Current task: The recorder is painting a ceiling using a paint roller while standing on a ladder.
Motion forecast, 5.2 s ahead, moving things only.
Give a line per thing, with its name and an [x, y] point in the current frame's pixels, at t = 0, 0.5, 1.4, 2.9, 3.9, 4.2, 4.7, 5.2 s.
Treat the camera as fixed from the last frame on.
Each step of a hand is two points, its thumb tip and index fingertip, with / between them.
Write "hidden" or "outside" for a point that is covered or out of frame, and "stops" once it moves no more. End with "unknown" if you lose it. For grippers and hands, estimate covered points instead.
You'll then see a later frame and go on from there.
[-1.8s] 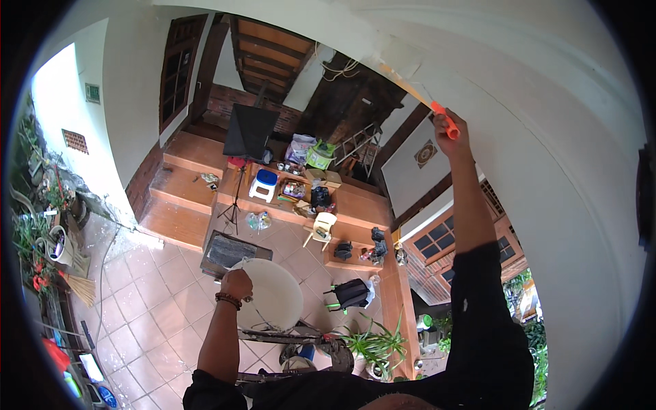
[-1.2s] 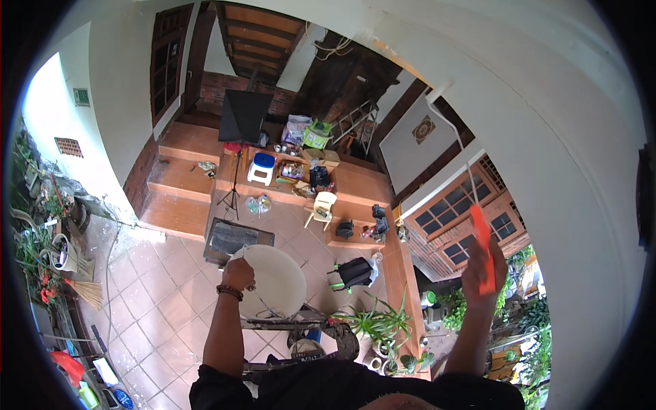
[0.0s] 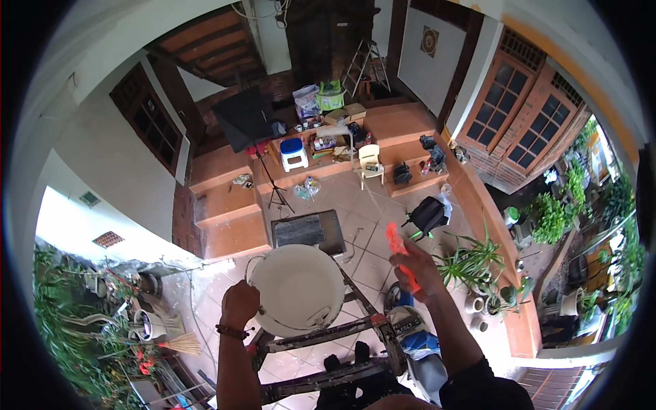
paint roller with orange handle: [393, 232] [403, 48] [466, 61] [491, 103] [471, 62] [455, 41] [534, 141] [447, 38]
right hand: [400, 256]/[397, 247] [406, 61]/[400, 62] [494, 92]/[473, 82] [519, 138]/[494, 119] [485, 67]/[473, 64] [470, 53]/[457, 52] [549, 171]/[535, 148] [456, 52]/[448, 49]

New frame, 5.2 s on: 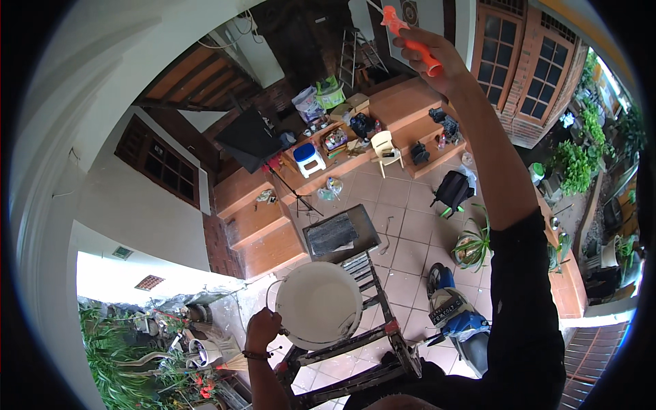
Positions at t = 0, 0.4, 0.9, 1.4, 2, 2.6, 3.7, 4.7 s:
paint roller with orange handle: [393, 20] [518, 105] [499, 224] [481, 274] [388, 280] [434, 306] [483, 298] [480, 295]
left hand: [276, 314]/[271, 320] [275, 318]/[271, 324] [277, 313]/[274, 321] [281, 311]/[281, 318] [288, 315]/[290, 322] [288, 315]/[289, 317] stops
right hand: [407, 34]/[399, 33] [540, 137]/[525, 118] [521, 254]/[508, 223] [517, 290]/[491, 255] [408, 278]/[410, 276] [466, 314]/[437, 297] [493, 306]/[493, 295] [485, 301]/[495, 294]

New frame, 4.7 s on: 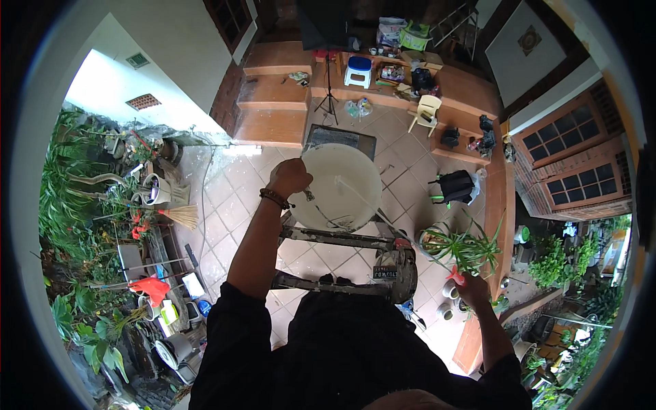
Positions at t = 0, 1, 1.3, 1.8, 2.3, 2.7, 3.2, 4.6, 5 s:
paint roller with orange handle: [453, 273] [458, 266] [457, 266] [466, 261] [465, 264] [462, 261] [463, 259] [450, 284] [446, 290]
left hand: [303, 178]/[299, 178] [303, 177]/[297, 177] [302, 179]/[296, 179] [302, 177]/[296, 177] [301, 177]/[295, 178] [300, 178]/[294, 179] [298, 179]/[292, 179] [294, 177]/[285, 179] [292, 172]/[283, 175]
right hand: [455, 281]/[463, 281] [464, 276]/[468, 275] [463, 276]/[467, 275] [470, 270]/[474, 266] [471, 274]/[475, 271] [470, 269]/[473, 268] [471, 269]/[474, 267] [450, 300]/[457, 298] [444, 308]/[450, 312]

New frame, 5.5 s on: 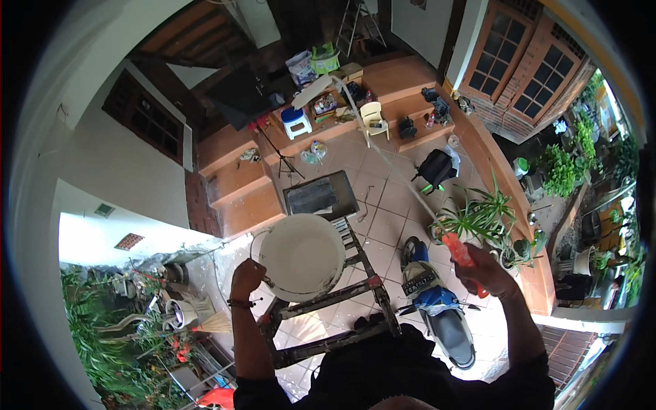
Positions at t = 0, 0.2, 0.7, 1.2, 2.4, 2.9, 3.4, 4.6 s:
paint roller with orange handle: [451, 241] [460, 178] [415, 32] [411, 10] [505, 57] [447, 13] [479, 23] [448, 7]
right hand: [461, 270]/[459, 263] [470, 212]/[465, 206] [432, 43]/[421, 49] outside [532, 78]/[514, 80] [462, 8]/[441, 7] outside/[452, 1] [476, 14]/[455, 11]

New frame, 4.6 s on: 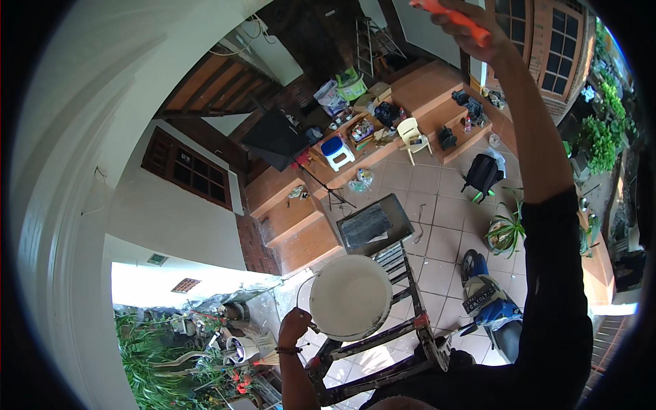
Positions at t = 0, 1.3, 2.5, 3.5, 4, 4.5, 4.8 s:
paint roller with orange handle: [430, 6] [448, 26] [335, 7] [620, 177] [491, 51] [612, 218] [593, 201]
right hand: [463, 2]/[440, 8] [450, 7]/[430, 16] outside/[335, 7] [612, 182]/[594, 147] [538, 79]/[503, 68] [624, 246]/[613, 206] [614, 200]/[585, 153]

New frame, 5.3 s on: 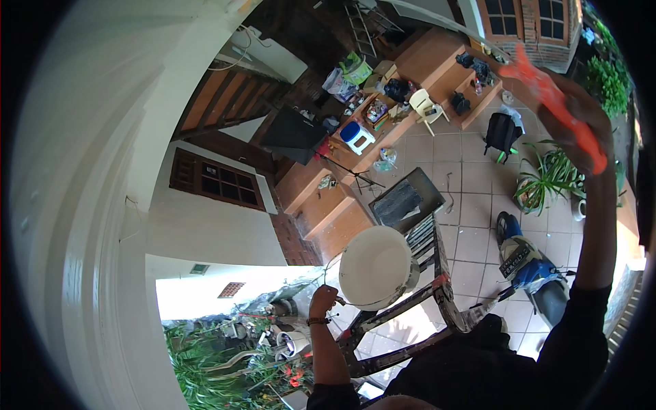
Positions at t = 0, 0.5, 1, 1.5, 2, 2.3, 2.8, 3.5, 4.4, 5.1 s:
paint roller with orange handle: [521, 68] [623, 181] [560, 142] [494, 70] [463, 7] [411, 1] [359, 4] [517, 21] [331, 8] outside
white paint bucket: [376, 268] [380, 266] [389, 263] [372, 270] [378, 268] [381, 267] [377, 270] stops
right hand: [569, 88]/[524, 66] [638, 210]/[614, 163] [566, 188]/[551, 147] [516, 95]/[503, 86] [469, 9]/[458, 4] outside/[378, 2] outside [550, 45]/[517, 21] [344, 11]/[347, 12] outside

